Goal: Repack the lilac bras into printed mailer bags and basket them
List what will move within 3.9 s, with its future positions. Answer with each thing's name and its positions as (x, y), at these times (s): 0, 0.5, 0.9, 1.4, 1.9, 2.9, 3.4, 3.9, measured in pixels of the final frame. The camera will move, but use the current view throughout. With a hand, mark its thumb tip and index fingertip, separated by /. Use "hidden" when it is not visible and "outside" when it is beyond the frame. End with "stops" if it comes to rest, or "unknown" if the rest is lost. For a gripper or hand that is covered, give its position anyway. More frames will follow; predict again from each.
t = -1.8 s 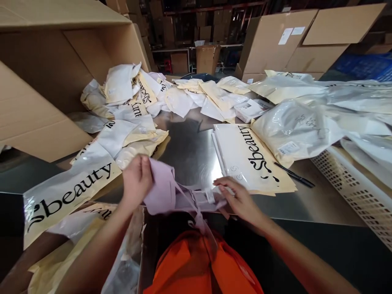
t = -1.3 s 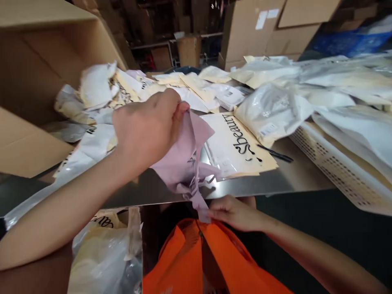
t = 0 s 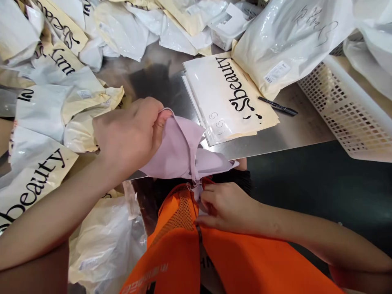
lilac bra: (181, 153) (179, 156) (155, 75) (94, 59) (108, 144) (176, 142) (43, 22) hidden
right hand: (198, 220)/(208, 209) (201, 202)/(217, 212) (297, 42)/(268, 80) (158, 136)/(166, 107) (202, 67)/(207, 72) (277, 53)/(231, 94) (196, 122)/(194, 134) (183, 89)/(140, 89)

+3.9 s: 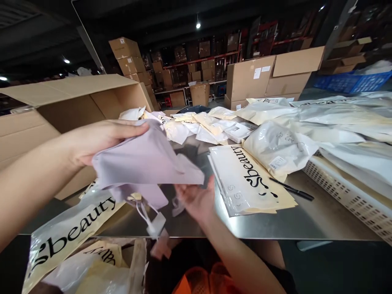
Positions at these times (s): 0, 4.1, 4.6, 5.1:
lilac bra: hidden (200, 202) (197, 201) (196, 217)
right hand: (211, 171)/(190, 169) (309, 203)/(305, 209) (214, 195)/(212, 171) (187, 210)/(196, 208)

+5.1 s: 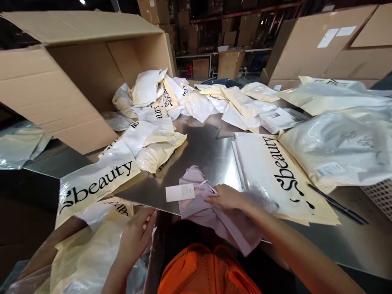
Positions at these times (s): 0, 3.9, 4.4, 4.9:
lilac bra: (214, 208) (305, 274) (357, 286) (267, 269)
printed cream mailer bag: (276, 174) (220, 193) (230, 196) (221, 186)
left hand: (156, 214)/(158, 214) (216, 218)/(219, 227) (196, 228)/(204, 232) (196, 214)/(208, 209)
right hand: (206, 199)/(216, 199) (277, 237)/(265, 247) (349, 243)/(347, 244) (261, 247)/(253, 243)

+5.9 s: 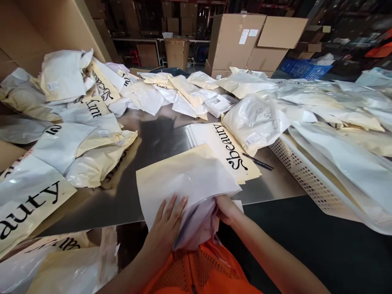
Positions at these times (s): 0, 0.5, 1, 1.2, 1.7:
lilac bra: (199, 225) (202, 226) (194, 202) (190, 191) (190, 206)
printed cream mailer bag: (185, 181) (189, 180) (195, 174) (190, 174) (191, 178)
left hand: (174, 221)/(186, 209) (167, 223)/(181, 210) (169, 209)/(182, 185) (166, 200)/(176, 175) (168, 222)/(188, 208)
right hand: (208, 186)/(205, 190) (201, 180)/(199, 181) unknown

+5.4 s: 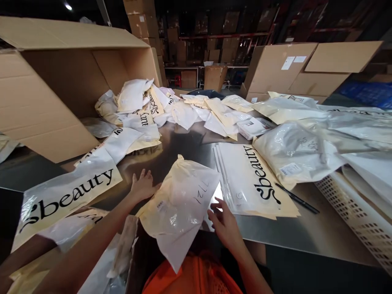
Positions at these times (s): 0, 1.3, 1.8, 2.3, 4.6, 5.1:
crumpled mailer bag marked 7721: (181, 208) (182, 188) (198, 192) (200, 197) outside (95, 241)
lilac bra: hidden hidden hidden (210, 195) (202, 161) (163, 197)
left hand: (156, 181)/(153, 175) (192, 213)/(184, 232) unknown
right hand: (211, 208)/(215, 199) (214, 218)/(216, 226) (215, 211)/(222, 203) (239, 201)/(251, 197) (215, 164)/(220, 159) (162, 236)/(169, 201)

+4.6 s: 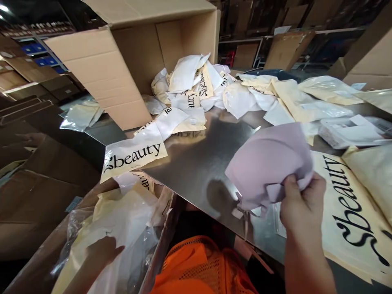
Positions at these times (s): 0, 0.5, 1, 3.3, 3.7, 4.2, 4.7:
crumpled mailer bag marked 7721: (113, 245) (149, 208) stops
lilac bra: (269, 166) (212, 192) (223, 202) (241, 185) (241, 188) (221, 180) (238, 172)
left hand: (127, 234)/(124, 241) (201, 193)/(204, 187) (198, 178)/(197, 172) (200, 140)/(197, 132) (219, 140)/(217, 141) (204, 181)/(207, 178) (178, 177)/(179, 177)
right hand: (289, 175)/(295, 169) (204, 229)/(219, 200) (243, 206)/(241, 200) (375, 182)/(375, 168) (264, 166)/(271, 146) (238, 203)/(231, 185) (236, 158)/(228, 165)

